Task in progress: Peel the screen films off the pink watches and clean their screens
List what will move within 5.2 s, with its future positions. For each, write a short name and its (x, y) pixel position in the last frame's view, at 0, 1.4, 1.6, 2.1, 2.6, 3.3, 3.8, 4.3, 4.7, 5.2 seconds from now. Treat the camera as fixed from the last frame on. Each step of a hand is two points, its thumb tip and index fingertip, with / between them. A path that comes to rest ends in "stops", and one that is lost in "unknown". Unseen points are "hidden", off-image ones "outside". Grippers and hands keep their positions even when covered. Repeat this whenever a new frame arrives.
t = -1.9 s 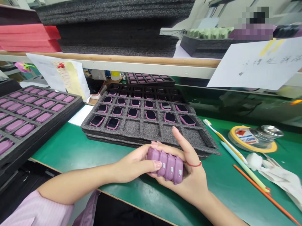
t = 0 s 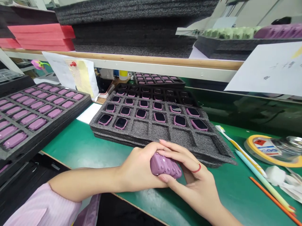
pink smartwatch: (176, 170) (184, 184) (184, 184) (189, 179) (178, 172) (172, 166) (176, 170) (174, 169) (179, 170) (209, 147)
pink smartwatch: (168, 168) (175, 180) (175, 180) (180, 175) (170, 169) (160, 167) (163, 171) (161, 172) (161, 167) (166, 165)
pink smartwatch: (162, 165) (165, 176) (164, 177) (170, 173) (161, 166) (152, 168) (154, 172) (153, 172) (153, 167) (155, 162)
pink smartwatch: (155, 163) (155, 173) (155, 175) (161, 171) (154, 163) (146, 167) (148, 170) (147, 169) (147, 165) (149, 160)
clear screen film: hidden hidden hidden hidden hidden (208, 146) (198, 156) (174, 168) hidden hidden
left hand: (175, 183)/(169, 152) (188, 215)/(181, 168) (186, 207)/(185, 172) (182, 198)/(188, 154) (189, 193)/(177, 159) (161, 153)/(180, 158) (163, 157)/(182, 160) (166, 160)/(178, 159) (167, 155)/(171, 156) (171, 161)/(171, 155)
right hand: (159, 170)/(159, 154) (196, 164)/(170, 145) (199, 168)/(164, 140) (155, 180)/(176, 134) (156, 174)/(172, 139) (219, 149)/(223, 155) (203, 172)/(210, 169) (182, 192)/(173, 182) (168, 182)/(178, 158) (200, 152)/(204, 136)

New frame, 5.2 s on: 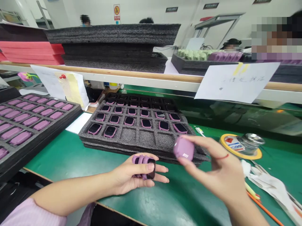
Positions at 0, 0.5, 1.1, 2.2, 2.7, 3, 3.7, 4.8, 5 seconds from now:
pink smartwatch: (150, 169) (150, 168) (151, 170) (152, 172) (153, 172) (154, 169) (164, 141) stops
pink smartwatch: (142, 167) (140, 169) (140, 171) (140, 173) (140, 169) (141, 168) (144, 167) (152, 172) (152, 172)
pink smartwatch: (136, 166) (135, 171) (135, 172) (135, 175) (135, 169) (136, 169) (136, 173) (139, 174) (140, 174)
clear screen film: hidden hidden (176, 145) (153, 171) hidden hidden hidden hidden hidden
clear screen film: hidden hidden hidden hidden hidden hidden (145, 167) (178, 152) (177, 154)
left hand: (154, 164)/(156, 159) (147, 149)/(160, 163) (147, 149)/(160, 164) (150, 153)/(160, 166) (150, 151)/(158, 166) (151, 152)/(155, 165) (145, 145)/(155, 176) (150, 149)/(166, 168) (150, 150)/(166, 168)
right hand: (178, 154)/(180, 139) (153, 178)/(158, 162) (194, 149)/(193, 151) (164, 196)/(149, 187) (149, 180)/(154, 158) (153, 172)/(154, 154) (143, 178)/(149, 170) (185, 162)/(187, 162) (179, 163)/(180, 163)

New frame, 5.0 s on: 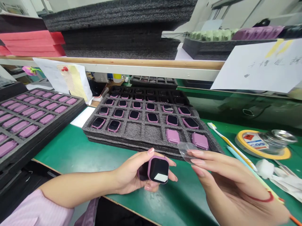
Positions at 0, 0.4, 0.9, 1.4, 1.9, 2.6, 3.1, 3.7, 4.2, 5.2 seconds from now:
pink smartwatch: (159, 169) (159, 169) (158, 172) (159, 169) (152, 133) stops
pink smartwatch: (144, 171) (144, 171) (147, 171) (145, 169) (148, 164) (156, 165) (157, 167) (157, 168) (157, 169) (135, 129)
clear screen film: (187, 151) (160, 169) hidden hidden hidden hidden hidden hidden hidden hidden
clear screen film: hidden hidden hidden hidden hidden (156, 165) (193, 156) (160, 166) hidden hidden
left hand: (157, 147)/(174, 166) (157, 146)/(170, 166) (162, 154)/(162, 168) (155, 144)/(160, 164) (156, 143)/(157, 164) (152, 140)/(163, 166) (155, 142)/(172, 167) (155, 143)/(167, 168) (158, 148)/(163, 168) (167, 193)/(159, 192)
right hand: (190, 161)/(192, 162) (182, 192)/(166, 179) (151, 182)/(155, 155) (158, 172)/(159, 155) (163, 139)/(157, 128) (158, 169)/(162, 167) (202, 149)/(203, 158) (190, 188)/(169, 175) (152, 177)/(154, 157) (132, 132)/(133, 121)

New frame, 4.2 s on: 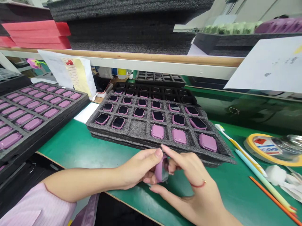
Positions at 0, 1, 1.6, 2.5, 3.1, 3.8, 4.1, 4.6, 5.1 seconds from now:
pink smartwatch: (162, 169) (139, 127) stops
pink smartwatch: (118, 122) (118, 122) (117, 124) (130, 104) (155, 157) (176, 168) (175, 169) (175, 173) (167, 170)
stack of pink smartwatches: hidden hidden hidden (105, 104) (140, 155) (160, 162) (159, 162) (158, 165) (153, 163)
left hand: (165, 147)/(168, 169) (173, 194)/(164, 192) (101, 119)/(100, 117) (111, 109)/(106, 108) (154, 144)/(163, 153) (158, 145)/(169, 154) (175, 191)/(174, 164) (169, 193)/(169, 169) (172, 193)/(162, 154)
right hand: (158, 176)/(161, 156) (136, 129)/(138, 118) (114, 129)/(118, 128) (121, 110)/(123, 100) (151, 160)/(145, 138) (149, 168)/(164, 128) (147, 171)/(162, 130) (146, 175)/(160, 134) (144, 166)/(154, 133)

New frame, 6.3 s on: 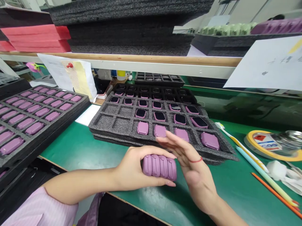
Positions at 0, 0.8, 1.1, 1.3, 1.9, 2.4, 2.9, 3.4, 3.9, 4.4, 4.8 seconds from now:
pink smartwatch: (172, 169) (178, 174) (186, 175) (183, 174) (180, 173) (182, 173) (180, 175) (174, 174) (172, 173) (173, 174) (177, 171)
stack of pink smartwatches: (156, 166) (161, 171) (167, 167) (166, 167) (163, 165) (165, 167) (163, 166) (158, 165) (156, 167) (155, 171) (160, 169)
left hand: (178, 191)/(174, 159) (175, 188)/(186, 164) (180, 206)/(167, 135) (179, 196)/(181, 163) (176, 178)/(169, 161) (177, 195)/(174, 163) (172, 174)/(170, 158) (171, 175)/(167, 160) (182, 192)/(177, 175) (172, 189)/(178, 163) (175, 190)/(179, 155)
right hand: (188, 177)/(167, 134) (148, 179)/(163, 129) (153, 174)/(182, 128) (156, 177)/(178, 131) (153, 170)/(172, 131) (153, 175)/(174, 129) (154, 170)/(170, 137) (151, 172)/(160, 143) (151, 172)/(168, 141) (183, 158)/(153, 140) (149, 178)/(165, 130)

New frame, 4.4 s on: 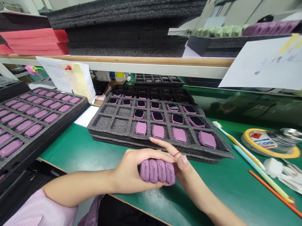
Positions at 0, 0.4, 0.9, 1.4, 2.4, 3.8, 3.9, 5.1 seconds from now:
pink smartwatch: (170, 173) (174, 169) (163, 163) (163, 163) (162, 167) (161, 162) (160, 162) (124, 122)
stack of pink smartwatches: (153, 171) (158, 169) (148, 162) (146, 162) (144, 163) (142, 160) (141, 160) (149, 181)
clear screen film: hidden hidden (164, 163) (182, 152) (203, 153) hidden hidden hidden
left hand: (169, 187)/(175, 162) (172, 189)/(176, 154) (161, 154)/(170, 158) (153, 153)/(170, 156) (150, 156)/(169, 158) (157, 151)/(157, 153) (157, 153)/(155, 152) (163, 206)/(167, 192)
right hand: (179, 157)/(151, 139) (147, 177)/(162, 130) (156, 170)/(158, 146) (189, 158)/(194, 163) (214, 149)/(218, 131) (160, 169)/(164, 148) (160, 169)/(163, 149) (123, 129)/(124, 116)

